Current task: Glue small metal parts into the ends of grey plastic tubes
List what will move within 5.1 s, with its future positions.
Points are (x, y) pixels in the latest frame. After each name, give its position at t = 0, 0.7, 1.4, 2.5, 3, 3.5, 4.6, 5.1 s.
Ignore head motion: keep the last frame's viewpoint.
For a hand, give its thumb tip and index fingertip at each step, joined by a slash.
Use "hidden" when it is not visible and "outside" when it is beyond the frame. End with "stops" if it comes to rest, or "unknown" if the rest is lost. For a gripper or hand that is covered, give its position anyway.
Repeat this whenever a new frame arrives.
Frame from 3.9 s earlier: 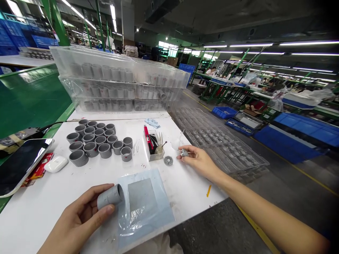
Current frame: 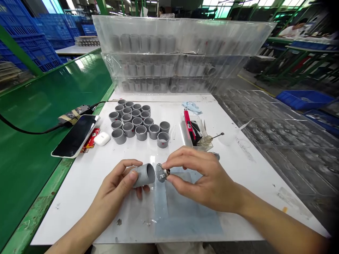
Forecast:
grey plastic tube: (143, 175) (143, 179) (143, 181) (146, 180) (159, 189) (169, 188) (168, 184) (167, 185)
round metal part with stud: (162, 173) (156, 178) (156, 180) (160, 179) (167, 189) (169, 188) (167, 185) (167, 185)
thin black glue applicator: (217, 136) (217, 136) (217, 136) (217, 136) (217, 136) (217, 136) (187, 175) (189, 174)
left hand: (136, 168)/(142, 164) (138, 168)/(146, 170) (139, 169)/(145, 172) (147, 184)/(147, 175) (160, 198)/(162, 178) (167, 193)/(164, 163) (165, 191)/(162, 167) (165, 191)/(163, 167)
right hand: (171, 177)/(162, 169) (168, 183)/(159, 176) (166, 184)/(158, 177) (172, 184)/(165, 181) (179, 201)/(165, 190) (221, 141)/(219, 135) (190, 177)/(185, 176) (194, 174)/(191, 173)

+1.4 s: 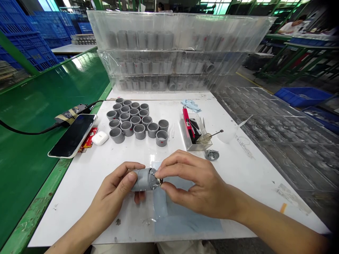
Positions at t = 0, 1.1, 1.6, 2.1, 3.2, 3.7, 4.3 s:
grey plastic tube: (142, 180) (145, 179) (158, 188) (168, 187) (167, 183) (166, 183) (167, 185)
round metal part with stud: (154, 179) (158, 178) (166, 188) stops
thin black glue applicator: (216, 133) (216, 133) (216, 133) (216, 133) (186, 173) (188, 172) (218, 129)
left hand: (137, 168)/(144, 171) (146, 183)/(146, 174) (159, 197)/(161, 177) (166, 191)/(163, 161) (164, 190)/(161, 166) (164, 190)/(162, 165) (166, 191)/(165, 169)
right hand: (165, 183)/(157, 176) (171, 182)/(164, 180) (178, 200)/(164, 189) (220, 138)/(218, 132) (188, 175)/(184, 175) (193, 172)/(190, 171) (220, 130)/(219, 132)

